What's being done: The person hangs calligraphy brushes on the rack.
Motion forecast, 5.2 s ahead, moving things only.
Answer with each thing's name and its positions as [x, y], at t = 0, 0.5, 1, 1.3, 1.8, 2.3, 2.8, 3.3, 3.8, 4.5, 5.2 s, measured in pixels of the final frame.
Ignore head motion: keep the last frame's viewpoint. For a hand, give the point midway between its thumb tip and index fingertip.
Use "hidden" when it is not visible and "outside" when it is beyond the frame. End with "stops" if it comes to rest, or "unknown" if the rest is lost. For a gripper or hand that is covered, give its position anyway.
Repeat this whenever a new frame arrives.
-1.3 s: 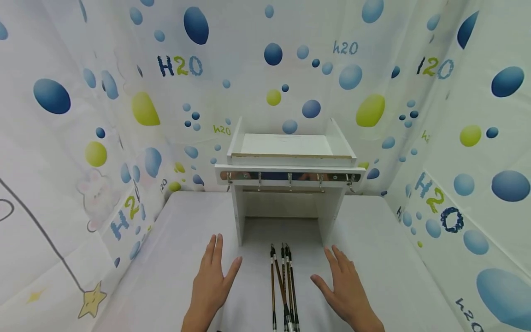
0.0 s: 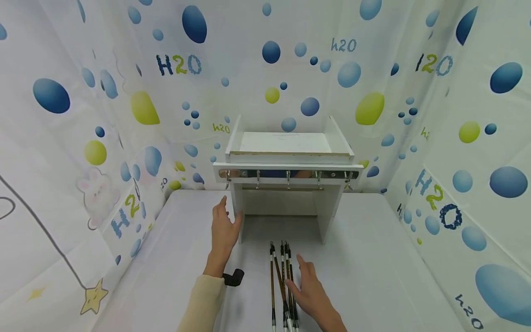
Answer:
dark slim calligraphy brush: [293, 288] [293, 288] [291, 287] [291, 287] [295, 283] [313, 258] [335, 241] [343, 238] stops
right hand: [285, 268] [285, 276] [285, 282] [285, 284] [289, 281] [307, 259] [328, 242] [337, 238] stops

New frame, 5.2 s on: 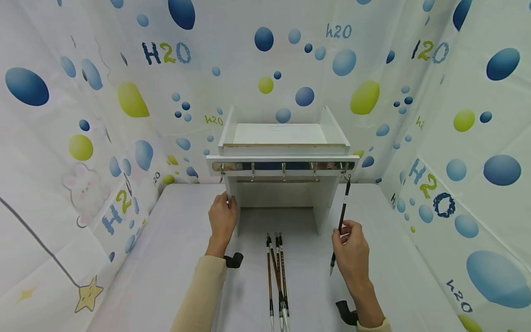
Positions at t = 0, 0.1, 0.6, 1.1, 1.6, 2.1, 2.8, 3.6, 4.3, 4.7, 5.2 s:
dark slim calligraphy brush: [340, 228] [339, 228] [340, 228] [340, 228] [338, 223] [336, 218] [334, 210] stops
right hand: [334, 227] [333, 228] [333, 227] [334, 227] [330, 225] [327, 221] [324, 214] [326, 212] [307, 235] [290, 254] [279, 270]

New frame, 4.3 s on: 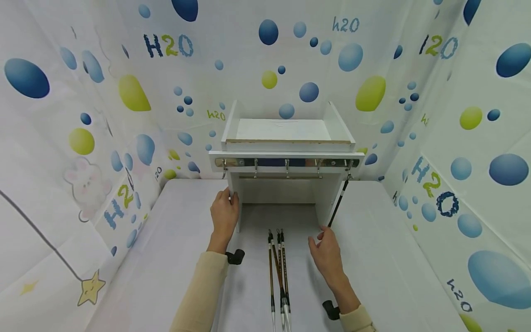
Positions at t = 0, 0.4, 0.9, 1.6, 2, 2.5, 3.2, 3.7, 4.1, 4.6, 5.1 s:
brown patterned calligraphy brush: [285, 273] [285, 273] [285, 273] [283, 274] [288, 271] [296, 262] [304, 242] [311, 231] [314, 230] stops
right hand: [309, 232] [292, 250] [280, 266] [276, 269] [281, 266] [288, 254] [297, 238] [305, 230] [308, 229] stops

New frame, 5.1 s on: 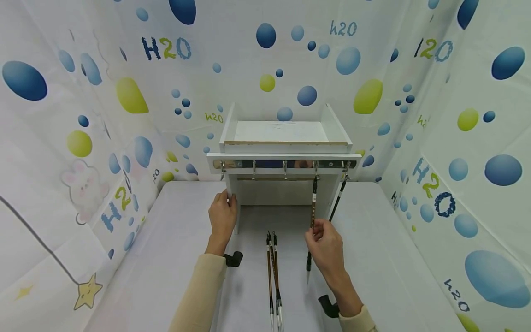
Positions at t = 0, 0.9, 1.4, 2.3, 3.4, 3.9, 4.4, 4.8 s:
brown patterned calligraphy brush: [312, 229] [310, 218] [309, 213] stops
left hand: [226, 194] [226, 193] [226, 193] [226, 193] [226, 193] [226, 194] [225, 197] [242, 235]
right hand: [305, 227] [303, 221] [302, 216] [303, 214] [355, 158] [349, 157] stops

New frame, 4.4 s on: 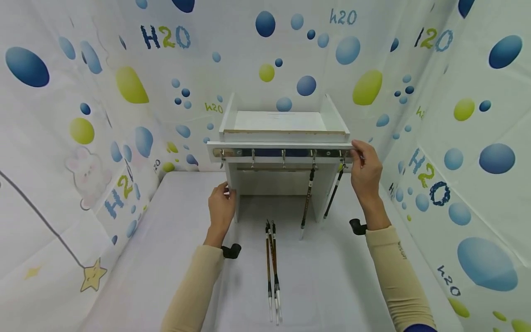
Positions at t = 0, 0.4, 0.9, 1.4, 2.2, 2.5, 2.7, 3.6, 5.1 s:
thin brown calligraphy brush: [269, 262] [269, 262] [269, 262] [268, 261] [266, 260] [266, 258] [265, 254] [269, 231] [277, 214]
left hand: [225, 186] [241, 223] [258, 242] [261, 248] [260, 250] [260, 246] [261, 240] [266, 217] [274, 198]

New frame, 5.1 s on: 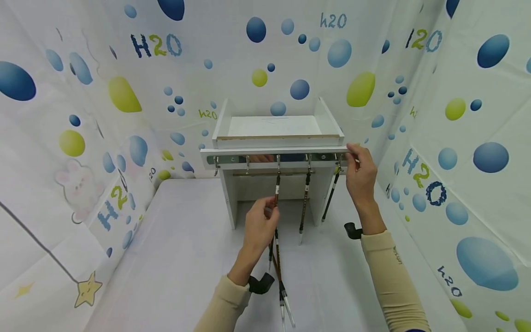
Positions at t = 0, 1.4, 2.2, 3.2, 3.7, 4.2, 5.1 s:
thin brown calligraphy brush: [274, 220] [274, 220] [275, 220] [278, 210] stops
left hand: [270, 204] [270, 204] [272, 203] [273, 197] [273, 195] [271, 196] [260, 239]

